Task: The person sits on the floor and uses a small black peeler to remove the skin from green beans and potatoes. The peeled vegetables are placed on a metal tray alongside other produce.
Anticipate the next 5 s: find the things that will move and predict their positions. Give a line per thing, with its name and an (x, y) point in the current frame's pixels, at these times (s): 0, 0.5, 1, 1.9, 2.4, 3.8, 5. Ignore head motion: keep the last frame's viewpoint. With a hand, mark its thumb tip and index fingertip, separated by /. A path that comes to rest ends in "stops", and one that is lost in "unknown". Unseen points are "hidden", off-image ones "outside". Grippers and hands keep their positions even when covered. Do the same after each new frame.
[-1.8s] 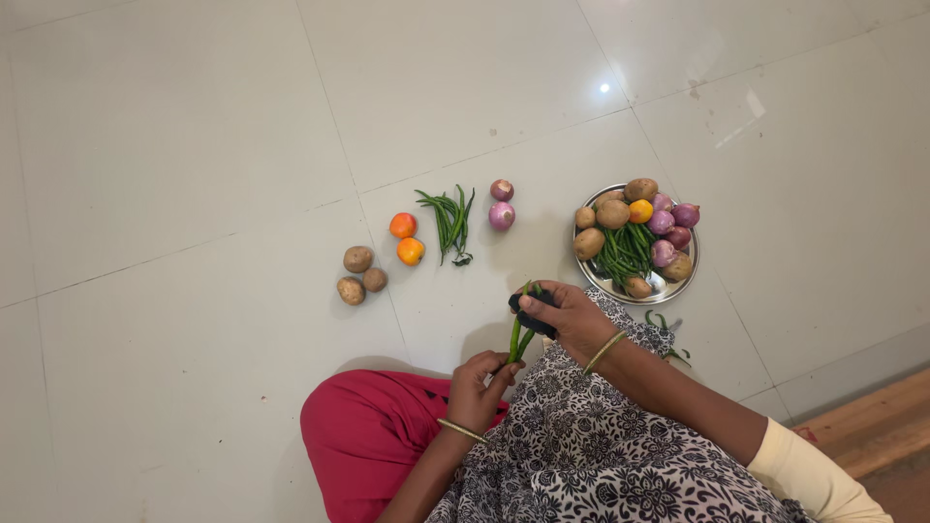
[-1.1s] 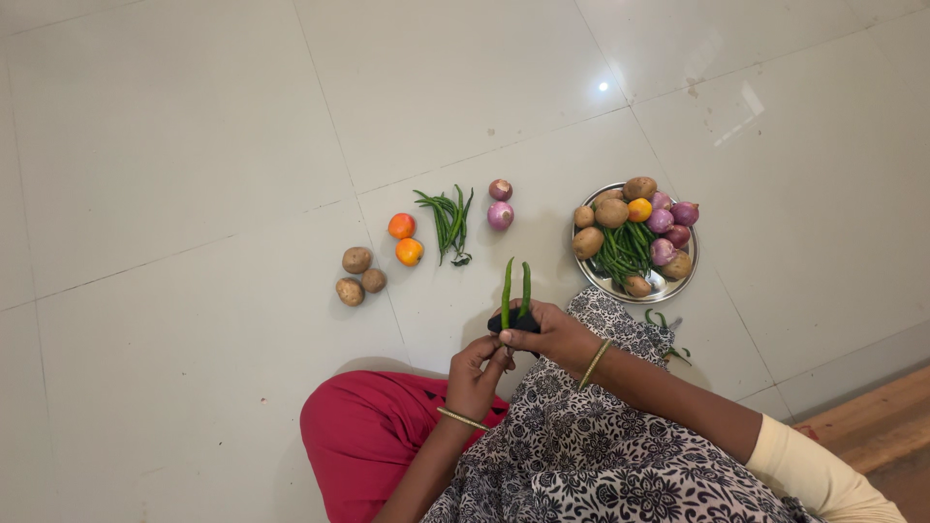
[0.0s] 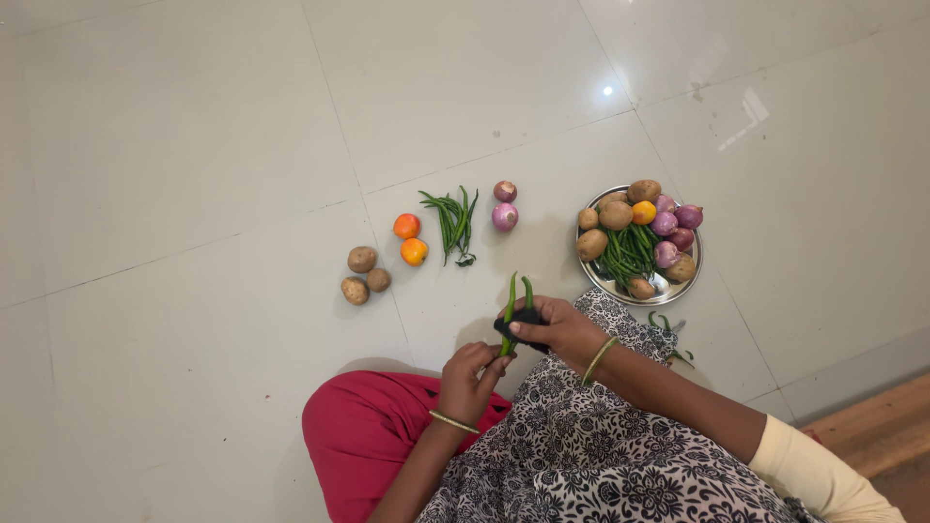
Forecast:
left hand: (505, 359)/(504, 356) (500, 361)/(500, 357) (502, 345)/(507, 343) (504, 348)/(509, 350) (516, 365)/(522, 367) stops
right hand: (512, 328)/(505, 321) (517, 315)/(506, 311) (511, 329)/(504, 321) (506, 333)/(499, 329) (515, 322)/(508, 314) (523, 304)/(514, 302) (525, 299)/(514, 308)

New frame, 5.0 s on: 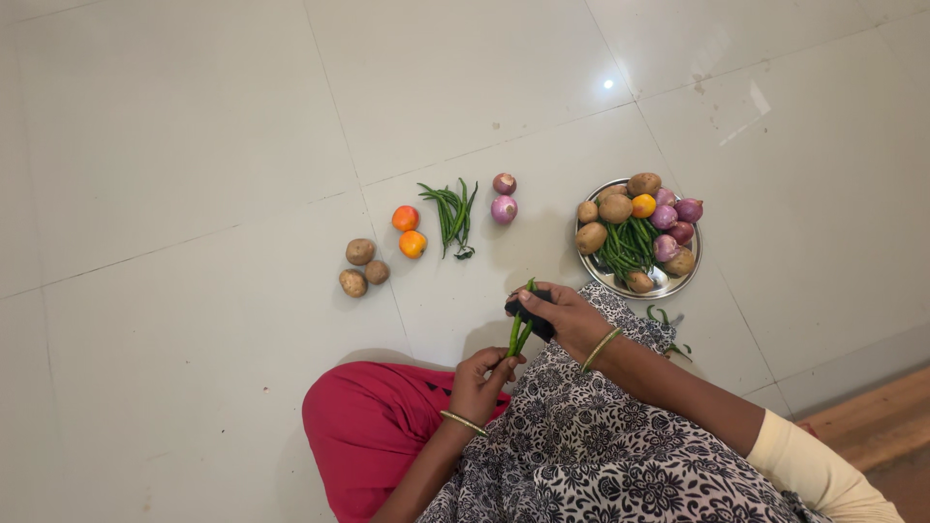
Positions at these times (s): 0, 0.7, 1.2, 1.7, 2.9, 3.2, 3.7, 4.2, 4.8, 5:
small black cloth-like peeler: (533, 311) (517, 325) (529, 312) (521, 323) (518, 328) (517, 329) (527, 316) (528, 313) (523, 322) (531, 310)
pair of long green chilies: (520, 324) (515, 297) (521, 318) (516, 311) (515, 302) (514, 303) (518, 314) (517, 316) (512, 308) (519, 321)
right hand: (525, 294)/(514, 303) (505, 326)/(497, 329) (525, 294)/(510, 305) (511, 315)/(500, 321) (506, 329)/(497, 332) (506, 328)/(497, 334) (519, 303)/(507, 315) (521, 297)/(505, 308) (511, 313)/(500, 324) (524, 293)/(509, 305)

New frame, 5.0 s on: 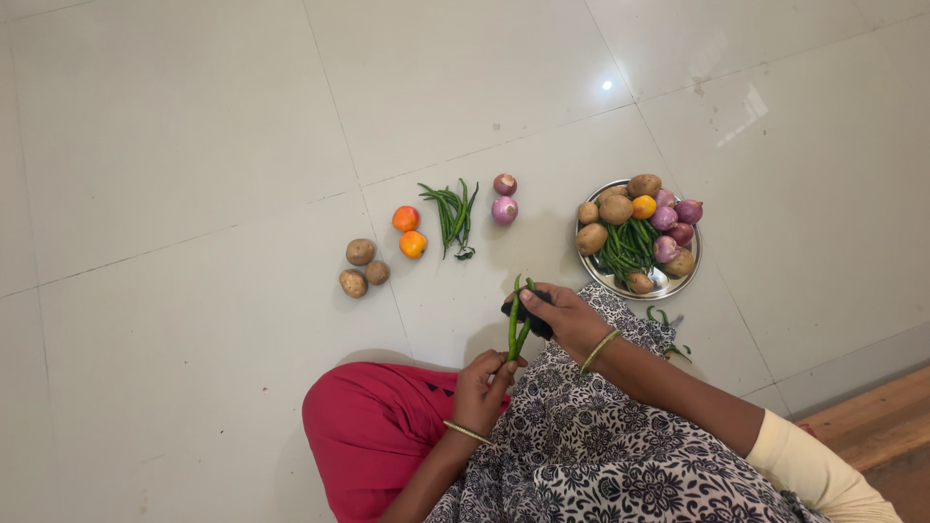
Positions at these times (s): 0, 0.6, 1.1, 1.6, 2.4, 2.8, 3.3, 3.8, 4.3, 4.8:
small black cloth-like peeler: (530, 311) (517, 328) (534, 308) (518, 330) (514, 331) (523, 323) (522, 317) (518, 330) (533, 309) (521, 328)
pair of long green chilies: (519, 321) (508, 300) (518, 321) (509, 304) (505, 304) (516, 322) (514, 318) (509, 307) (516, 318) (506, 309)
right hand: (524, 294)/(509, 305) (506, 324)/(495, 329) (527, 293)/(514, 300) (506, 336)/(498, 334) (503, 341)/(493, 334) (509, 331)/(502, 327) (509, 317)/(501, 316) (505, 332)/(497, 333) (526, 292)/(516, 302) (507, 323)/(504, 325)

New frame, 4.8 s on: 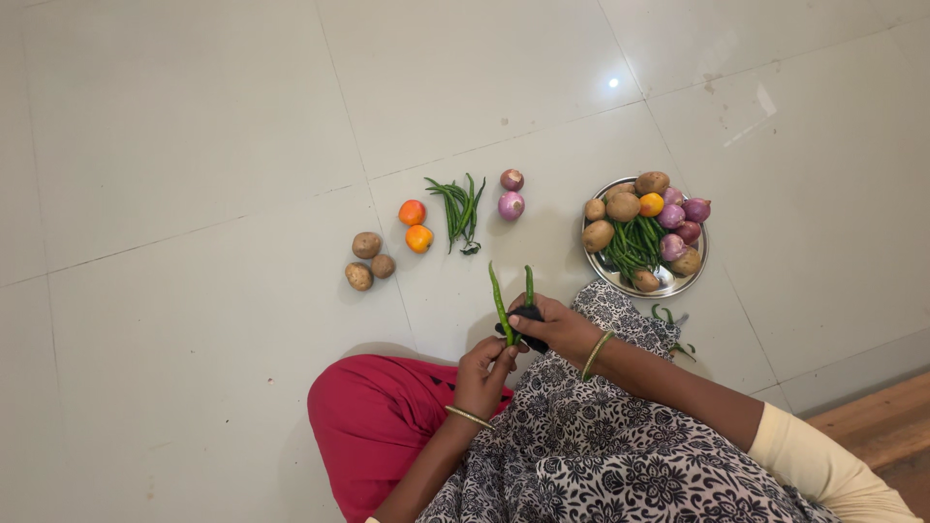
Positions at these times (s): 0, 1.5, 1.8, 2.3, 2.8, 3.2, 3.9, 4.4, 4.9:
small black cloth-like peeler: (526, 324) (522, 297) (533, 295) (549, 292) (521, 303) (525, 318) (530, 317) (521, 315) (531, 322)
pair of long green chilies: (511, 305) (511, 343) (522, 335) (504, 322) (505, 301) (518, 296) (522, 312) (503, 296) (512, 292)
left hand: (512, 349)/(521, 351) (507, 359)/(515, 371) (507, 363)/(514, 375) (489, 361)/(500, 365) (501, 338)/(511, 339) (518, 336)/(521, 337) (518, 354)/(526, 356) (500, 333)/(507, 335) (517, 338)/(519, 338)
right hand: (513, 319)/(509, 321) (520, 340)/(504, 321) (542, 319)/(525, 306) (545, 297)/(544, 285) (541, 288)/(524, 284) (522, 315)/(512, 299) (524, 315)/(518, 302) (535, 300)/(523, 300) (520, 330)/(529, 306)

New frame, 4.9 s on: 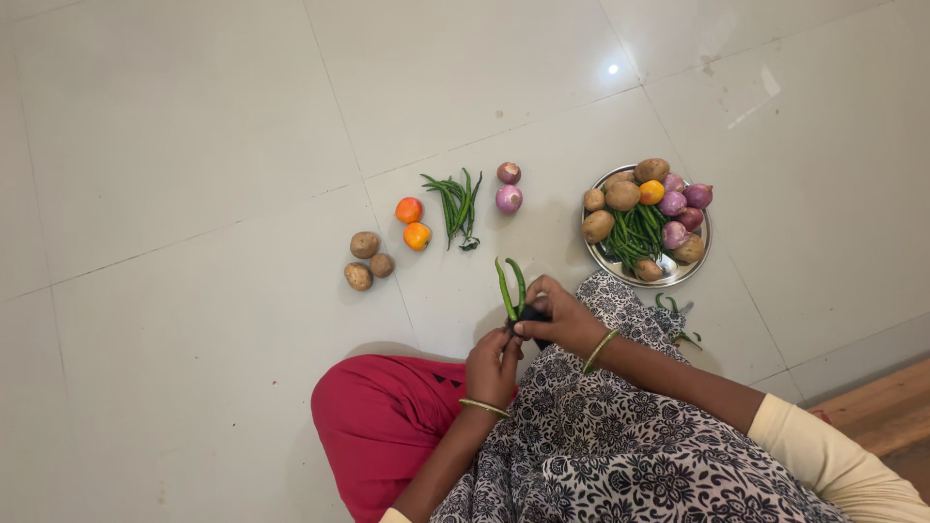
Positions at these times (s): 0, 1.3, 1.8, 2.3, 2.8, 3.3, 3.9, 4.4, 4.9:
small black cloth-like peeler: (532, 320) (565, 290) (563, 290) (550, 320) (592, 278) hidden hidden hidden (657, 257)
pair of long green chilies: (511, 291) (439, 196) (441, 199) (449, 196) hidden hidden hidden hidden hidden
left hand: (518, 337)/(521, 336) (441, 221)/(436, 228) (437, 234)/(437, 235) (461, 246)/(446, 215) (471, 313)/(468, 293) (473, 319)/(471, 305) (472, 324)/(471, 312) (472, 323)/(470, 311) (482, 320)/(483, 309)
right hand: (521, 328)/(529, 304) (561, 283)/(566, 264) (558, 284)/(559, 269) (541, 321)/(535, 307) (581, 282)/(583, 268) (648, 253)/(647, 247) (639, 259)/(645, 252) (650, 263)/(652, 264) (642, 243)/(634, 239)

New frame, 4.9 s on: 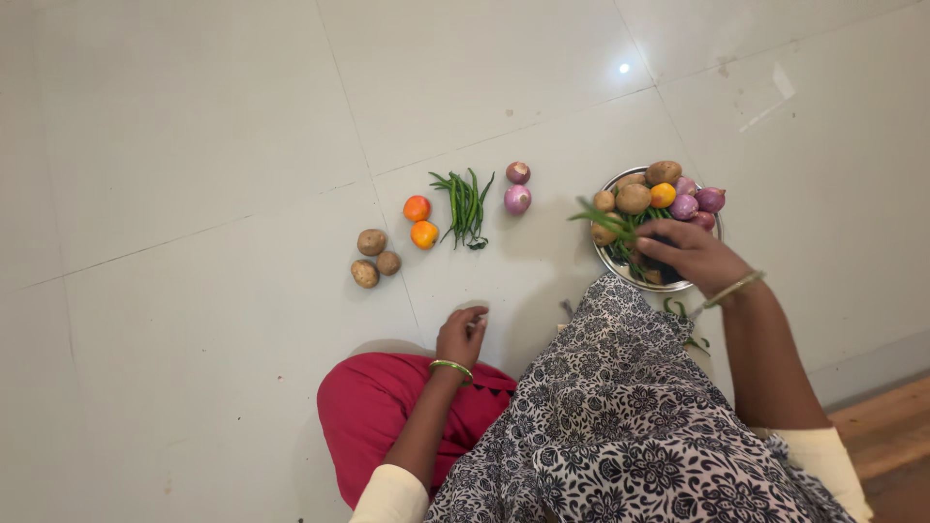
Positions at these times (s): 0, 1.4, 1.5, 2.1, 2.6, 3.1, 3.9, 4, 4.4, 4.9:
small black cloth-like peeler: (657, 259) (532, 306) (536, 297) (522, 309) (538, 299) (532, 300) (515, 302) (518, 298) (515, 295) (518, 305)
pair of green chilies, one curved: (607, 222) (461, 292) (464, 293) (520, 289) (531, 288) (529, 288) (511, 280) stops
left hand: (483, 320)/(484, 309) (470, 294)/(478, 294) (473, 296)/(481, 297) (513, 314)/(517, 304) (526, 323)/(535, 320) (529, 324)/(542, 327) (518, 321)/(523, 328) (521, 324)/(525, 326) (517, 320)/(523, 326) (518, 318)/(517, 330)
right hand: (642, 244)/(634, 241) (514, 302)/(510, 295) (521, 286)/(515, 276) (510, 307)/(507, 269) (525, 287)/(533, 245) (528, 281)/(536, 246) (510, 311)/(502, 308) (514, 304)/(504, 301) (515, 300)/(503, 299) (512, 316)/(504, 309)

